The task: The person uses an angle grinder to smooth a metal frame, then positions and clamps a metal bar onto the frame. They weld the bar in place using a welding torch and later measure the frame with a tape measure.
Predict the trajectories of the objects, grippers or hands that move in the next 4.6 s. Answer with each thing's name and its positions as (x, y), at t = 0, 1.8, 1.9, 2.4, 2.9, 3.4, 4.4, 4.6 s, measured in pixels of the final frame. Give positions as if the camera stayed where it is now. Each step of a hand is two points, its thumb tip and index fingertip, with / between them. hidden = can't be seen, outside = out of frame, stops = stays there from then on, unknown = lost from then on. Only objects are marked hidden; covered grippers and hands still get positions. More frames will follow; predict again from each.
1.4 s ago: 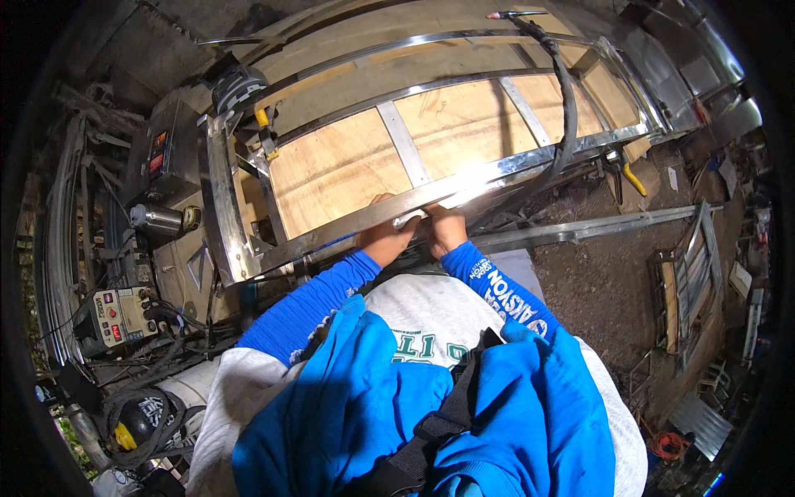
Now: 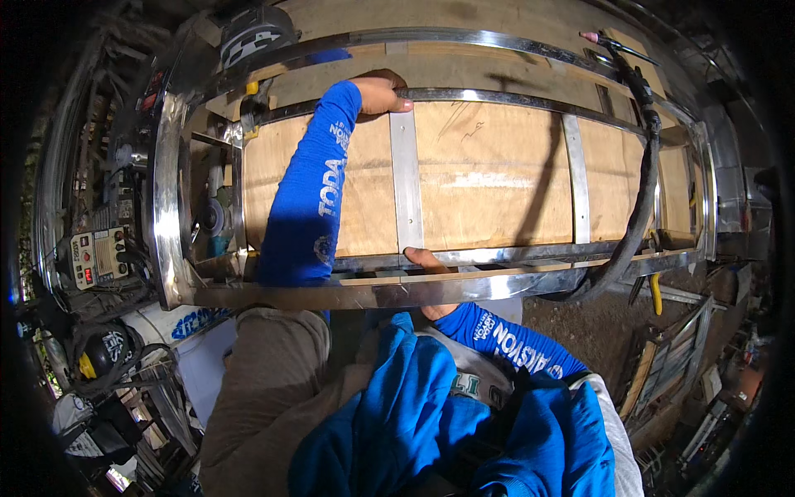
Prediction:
black TIG welding torch with pink nozzle: (620, 60) (620, 60) (620, 60) (625, 67) (726, 120) (589, 340) (465, 255) (457, 258)
left hand: (412, 109)/(402, 95) (408, 103)/(383, 67) (384, 146)/(369, 124) (399, 242)/(399, 232) (415, 237)/(408, 233) (410, 237)/(403, 230) (426, 289)/(420, 267) (421, 294)/(413, 260)
right hand: (411, 249)/(396, 245) (419, 314)/(414, 305) (463, 366)/(450, 347) (625, 72)/(641, 92) (719, 187)/(735, 147) (586, 357)/(597, 345) (498, 292)/(494, 258) (491, 295)/(487, 262)

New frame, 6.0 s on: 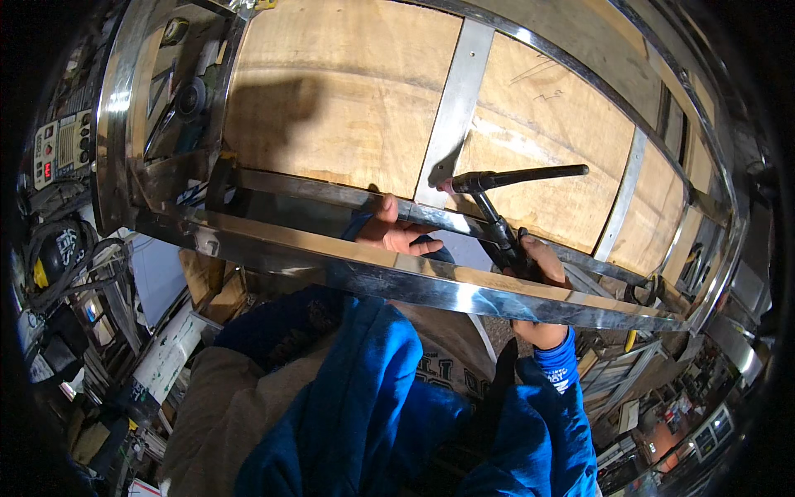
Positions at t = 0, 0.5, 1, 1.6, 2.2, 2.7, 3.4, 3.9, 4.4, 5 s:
black TIG welding torch with pink nozzle: (492, 216) (489, 225) (487, 223) (524, 199) (553, 110) (568, 109) (536, 90) (519, 87) (524, 84) (525, 81)
left hand: (382, 200)/(419, 191) (405, 204)/(424, 194) (414, 206)/(428, 198) (399, 252)/(420, 244) (471, 29)/outside (485, 39)/(466, 28) (468, 48)/(474, 36) (475, 50)/(479, 35) (478, 52)/(484, 29) (479, 50)/(486, 28)
right hand: (509, 280)/(520, 243) (522, 285)/(524, 248) (520, 289)/(516, 253) (523, 258)/(561, 214) (588, 158)/(567, 139) (567, 149)/(562, 141) (545, 121)/(554, 128) (524, 114)/(539, 115) stops

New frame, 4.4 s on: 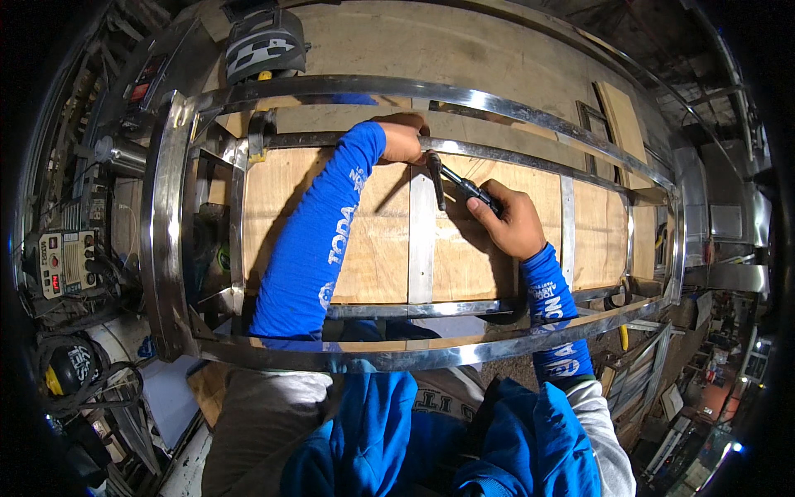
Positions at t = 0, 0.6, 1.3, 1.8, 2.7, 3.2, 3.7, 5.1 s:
black TIG welding torch with pink nozzle: (462, 184) (462, 181) (460, 188) (458, 185) (456, 197) (447, 185) stops
left hand: (422, 165)/(421, 141) (422, 164)/(422, 140) (426, 166)/(422, 141) (422, 164)/(422, 143) (416, 171)/(422, 138) (412, 166)/(422, 141) (420, 125)/(418, 127) (434, 116)/(426, 123)
right hand: (470, 203)/(482, 202) (471, 205)/(481, 204) (468, 212)/(484, 210) (466, 206)/(481, 208) (466, 220)/(481, 219) (456, 206)/(472, 208) (458, 201)/(468, 204) (456, 204)/(464, 208)

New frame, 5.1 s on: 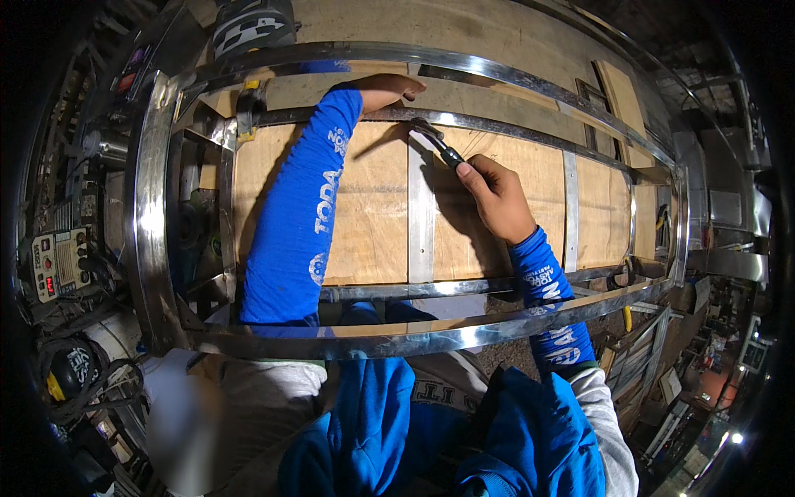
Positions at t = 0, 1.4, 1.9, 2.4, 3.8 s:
black TIG welding torch with pink nozzle: (445, 152) (570, 225) (592, 231) (608, 202) (581, 178)
left hand: (426, 88)/(418, 96) (400, 91)/(392, 81) (514, 249)/(527, 223) (550, 160)/(536, 116) (538, 148)/(518, 136)
right hand: (453, 176)/(460, 181) (559, 250)/(553, 247) (575, 267)/(577, 265) (615, 222)/(600, 225) (588, 196)/(586, 193)

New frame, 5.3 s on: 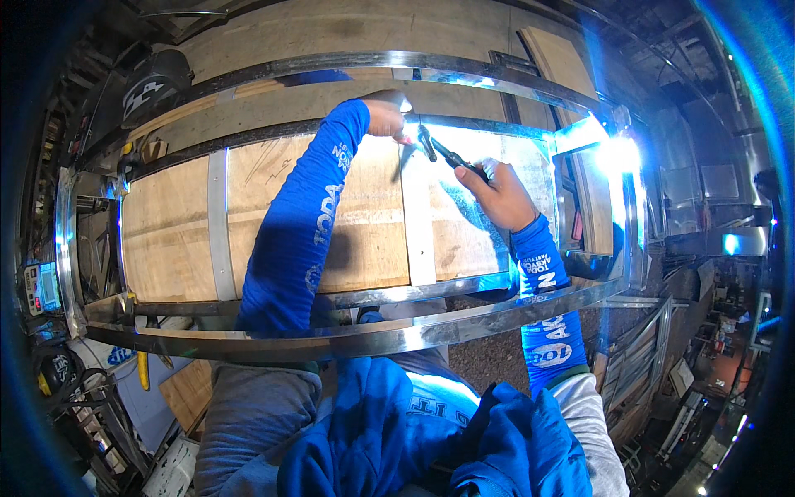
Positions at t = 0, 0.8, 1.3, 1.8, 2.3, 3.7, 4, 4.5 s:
black TIG welding torch with pink nozzle: (451, 158) (440, 164) (432, 158) stops
left hand: (410, 152)/(396, 134) (398, 149)/(390, 128) (387, 143)/(386, 130) (393, 146)/(390, 134) (399, 149)/(394, 132) stops
right hand: (455, 174)/(472, 186) (452, 183)/(458, 181) (442, 175)/(449, 175) (449, 171)/(452, 175) stops

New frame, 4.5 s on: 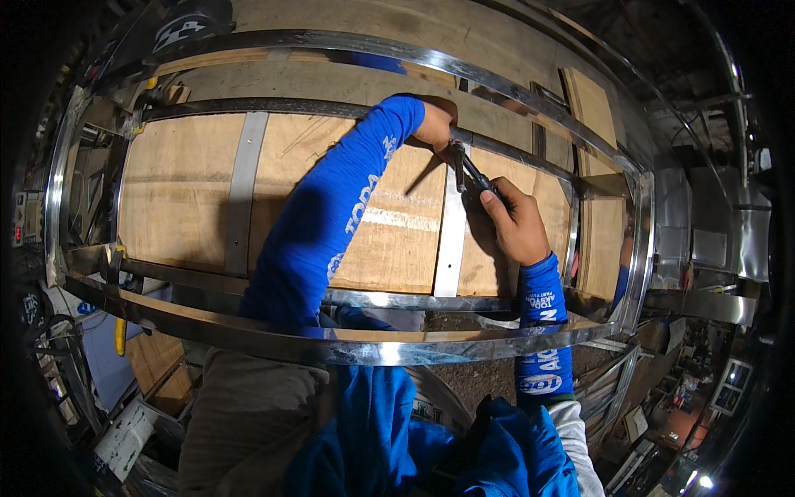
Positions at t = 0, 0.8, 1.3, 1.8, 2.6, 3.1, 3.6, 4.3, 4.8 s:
black TIG welding torch with pink nozzle: (475, 175) (479, 178) (476, 178) (478, 180) (507, 199) (518, 239) (515, 257) (504, 230) (503, 230)
left hand: (441, 159)/(437, 136) (441, 160)/(437, 139) (443, 158)/(435, 137) (439, 156)/(433, 142) (442, 162)/(443, 137) (440, 156)/(441, 118) (431, 306)/(427, 295) (446, 271)/(436, 254) (438, 274)/(432, 258)
right hand: (485, 193)/(489, 201) (490, 198)/(490, 202) (484, 198)/(490, 202) (484, 198)/(489, 202) (507, 225)/(511, 224) (506, 286)/(511, 261) (480, 301)/(502, 278) (450, 273)/(495, 255) (454, 267)/(491, 253)

